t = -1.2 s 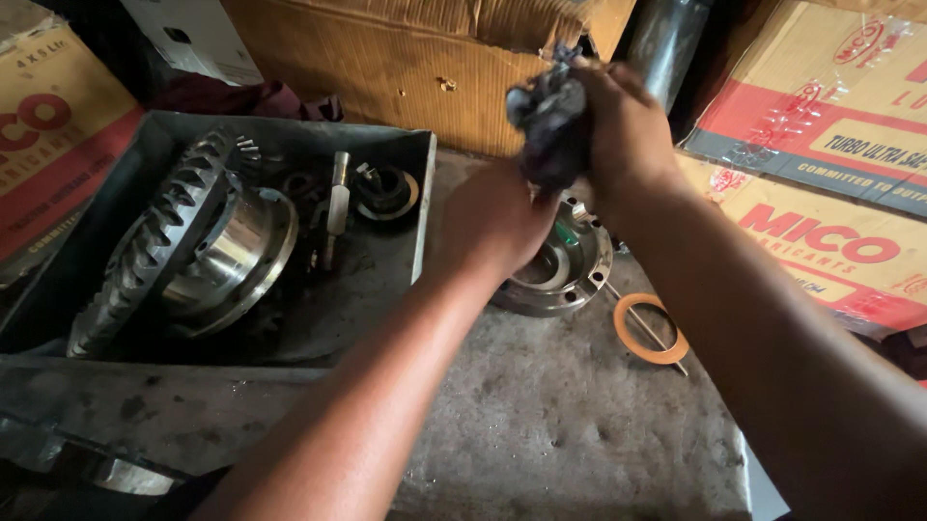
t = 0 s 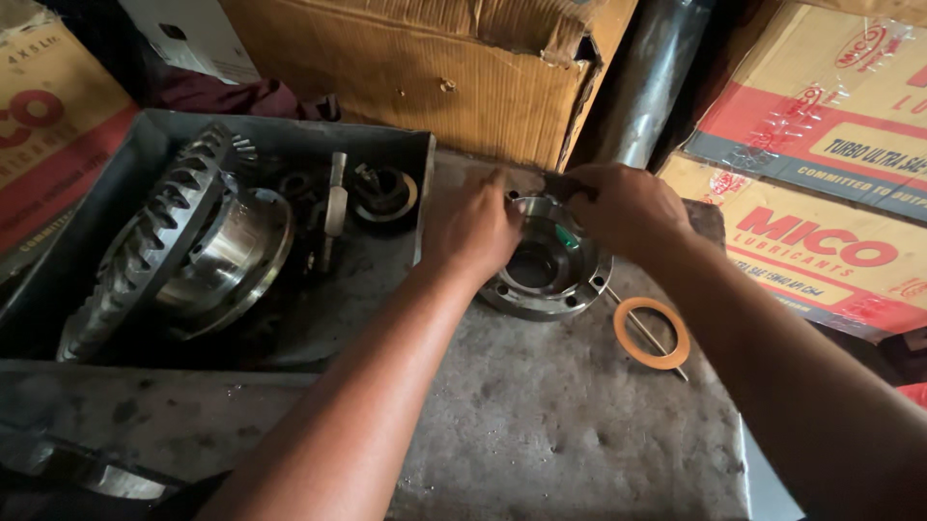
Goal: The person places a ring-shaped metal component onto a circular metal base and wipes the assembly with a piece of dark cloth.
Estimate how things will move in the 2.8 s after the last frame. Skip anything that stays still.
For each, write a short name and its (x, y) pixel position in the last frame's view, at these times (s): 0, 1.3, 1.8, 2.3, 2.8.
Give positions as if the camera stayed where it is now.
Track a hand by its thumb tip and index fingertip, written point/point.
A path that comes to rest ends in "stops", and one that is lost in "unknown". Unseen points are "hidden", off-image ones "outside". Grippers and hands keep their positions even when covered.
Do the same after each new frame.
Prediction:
dark cloth rag: (568, 188) (547, 193) (566, 206) (617, 230) (633, 241)
left hand: (517, 208)/(501, 177) (495, 219)/(490, 199) stops
right hand: (575, 201)/(564, 177) (549, 198)/(548, 183) (569, 206)/(574, 200) (592, 216)/(600, 208) (601, 222)/(605, 220)

